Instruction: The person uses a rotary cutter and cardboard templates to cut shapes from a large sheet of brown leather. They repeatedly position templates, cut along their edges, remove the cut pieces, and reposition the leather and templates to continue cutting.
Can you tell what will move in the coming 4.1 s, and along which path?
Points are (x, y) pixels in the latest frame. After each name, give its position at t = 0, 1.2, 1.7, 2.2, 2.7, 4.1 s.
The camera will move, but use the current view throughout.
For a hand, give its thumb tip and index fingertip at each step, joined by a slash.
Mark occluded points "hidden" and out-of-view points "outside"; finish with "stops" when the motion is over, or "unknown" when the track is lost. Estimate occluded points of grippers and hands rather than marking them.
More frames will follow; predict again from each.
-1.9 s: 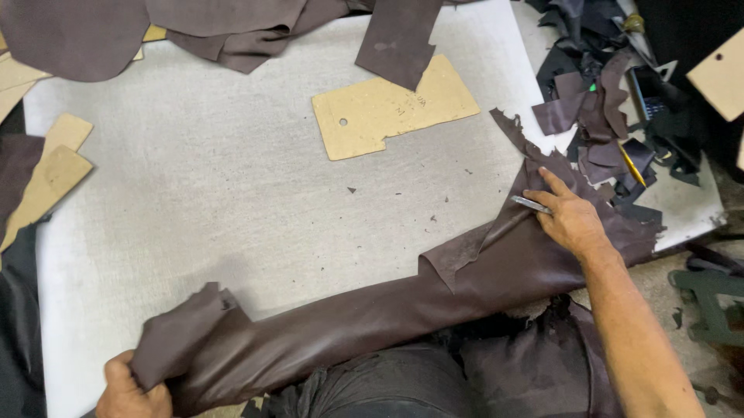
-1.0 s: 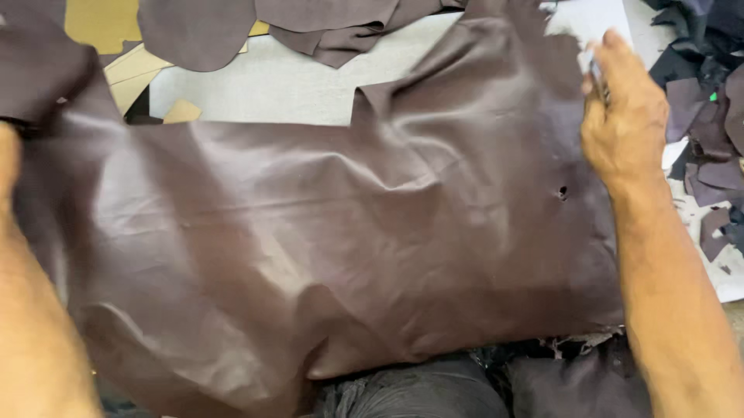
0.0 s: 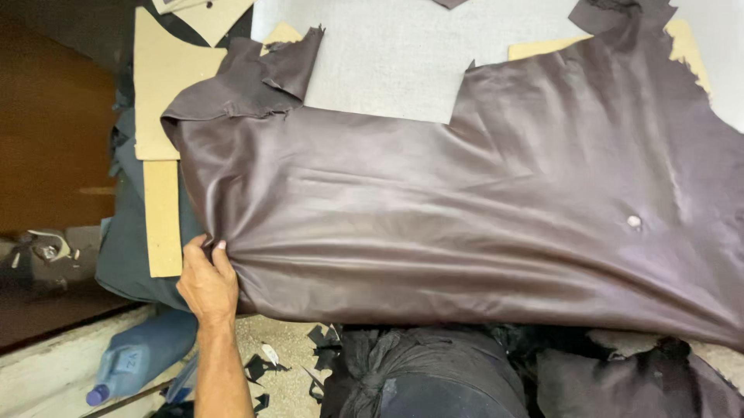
large brown leather hide: (453, 215) (442, 226) (457, 216) (468, 225) (493, 233) (485, 223)
left hand: (219, 243)/(203, 240) (588, 258)/(572, 199) (548, 265)/(536, 212) (590, 301)/(599, 247) (605, 257)/(627, 212) (417, 190)/(403, 143)
right hand: (716, 308)/(723, 321) (732, 225)/outside (693, 199)/(708, 200) (708, 145)/(742, 119) (702, 113)/(734, 85) unknown

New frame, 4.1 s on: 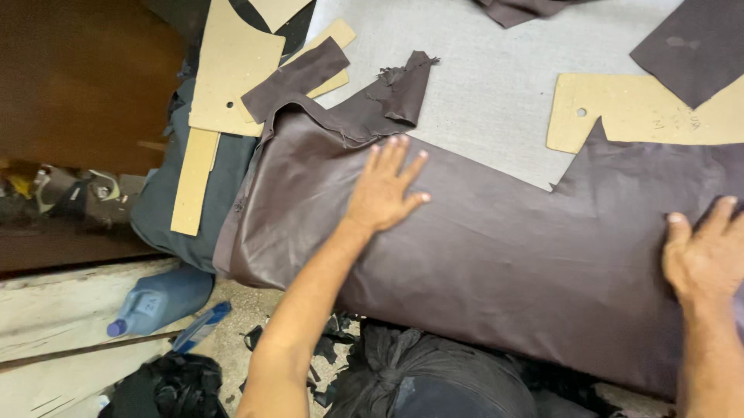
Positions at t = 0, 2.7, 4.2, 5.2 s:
large brown leather hide: (500, 250) outside (581, 194) (580, 208)
small notched rectangular cardboard template: (645, 114) (645, 114) (645, 114) (732, 25)

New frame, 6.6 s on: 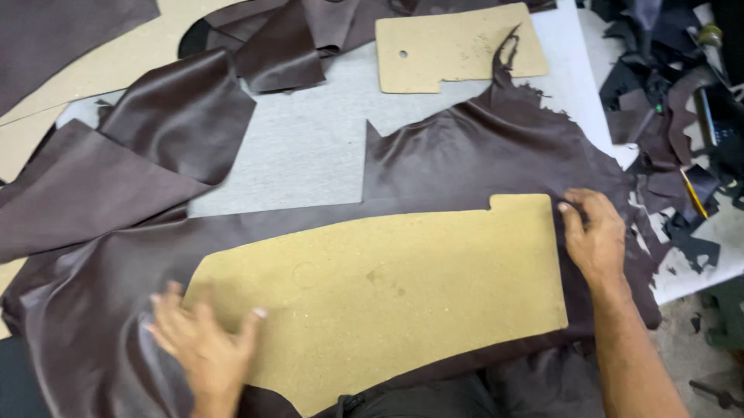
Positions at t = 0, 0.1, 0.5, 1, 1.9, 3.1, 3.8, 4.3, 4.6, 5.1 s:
large brown leather hide: (430, 180) (435, 175) (416, 297) (408, 301) (395, 159) stops
large curved tan cardboard template: (378, 296) (372, 295) (305, 231) (324, 234) (367, 266) (343, 303) (347, 287) (361, 262) (369, 266) (384, 249)
left hand: (259, 306)/(207, 279) (306, 337)/(247, 293) (234, 286)/(156, 267) (244, 287)/(161, 268) (286, 327)/(221, 309) (262, 349)/(202, 304) (274, 350)/(199, 306) (282, 350)/(209, 307) (292, 352)/(217, 312) (300, 344)/(228, 301)
right hand: (564, 206)/(568, 199) (606, 233)/(611, 230) (613, 245)/(631, 238) (624, 245)/(632, 241) (512, 287)/(517, 270) outside (495, 336)/(495, 332) (515, 280)/(516, 264) (516, 282)/(517, 265) (519, 266)/(524, 254)

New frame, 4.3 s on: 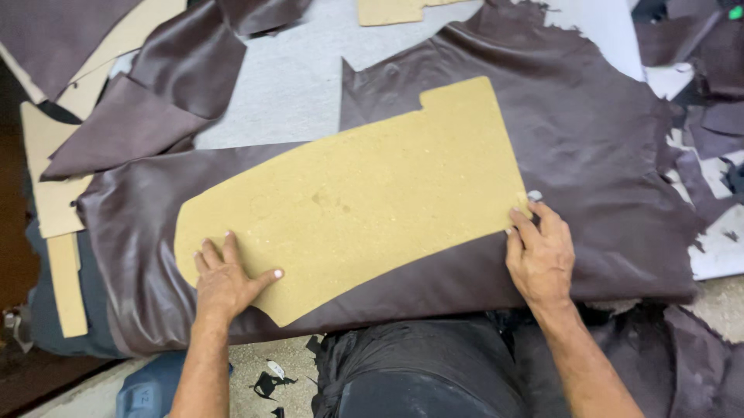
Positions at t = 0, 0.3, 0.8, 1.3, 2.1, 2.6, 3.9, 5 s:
large brown leather hide: (430, 279) (430, 279) (430, 279) (430, 279) (343, 142) (349, 143) (332, 151) (398, 90)
large curved tan cardboard template: (355, 203) (364, 212) (377, 201) (362, 201) (353, 230) (356, 227) hidden (358, 218)
left hand: (283, 276)/(228, 234) (289, 278)/(232, 238) (294, 271)/(240, 229) (294, 256)/(243, 220) (424, 228)/(402, 173) (424, 231)/(402, 175) unknown
right hand: (513, 230)/(514, 212) (519, 234)/(521, 215) (533, 220)/(540, 207) unknown

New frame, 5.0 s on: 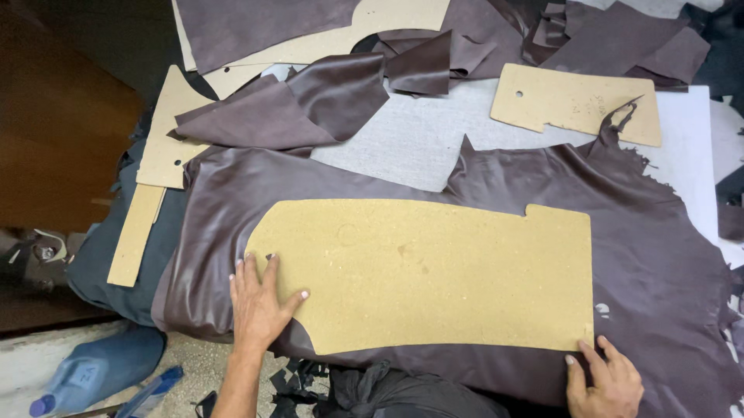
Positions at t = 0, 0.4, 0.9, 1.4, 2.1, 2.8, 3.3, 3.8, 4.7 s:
large curved tan cardboard template: (424, 273) (429, 262) (425, 264) (426, 262) (419, 256) (393, 264) (387, 264) (296, 285) (435, 261)
left hand: (311, 289)/(278, 252) (311, 282)/(277, 243) (310, 288)/(280, 236) (309, 296)/(280, 236) (302, 293)/(272, 234) (303, 294)/(270, 230) (307, 291)/(274, 231) (317, 278)/(295, 225) (314, 292)/(282, 231)
right hand: (573, 351)/(584, 338) (571, 340)/(579, 331) (569, 343)/(577, 331) (566, 342)/(576, 328) (558, 336)/(562, 328) (431, 392)/(428, 374) (418, 397)/(416, 380) outside (586, 329)/(610, 316)

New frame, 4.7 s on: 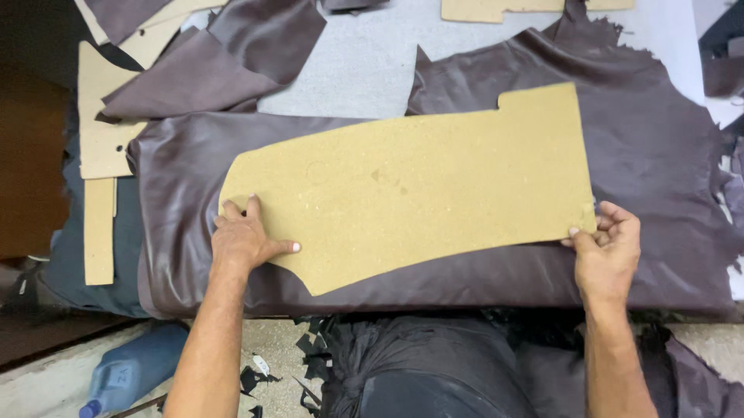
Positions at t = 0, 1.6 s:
left hand: (297, 250)/(250, 196) (279, 230)/(242, 210)
right hand: (577, 226)/(600, 207) (514, 165)/(550, 121)

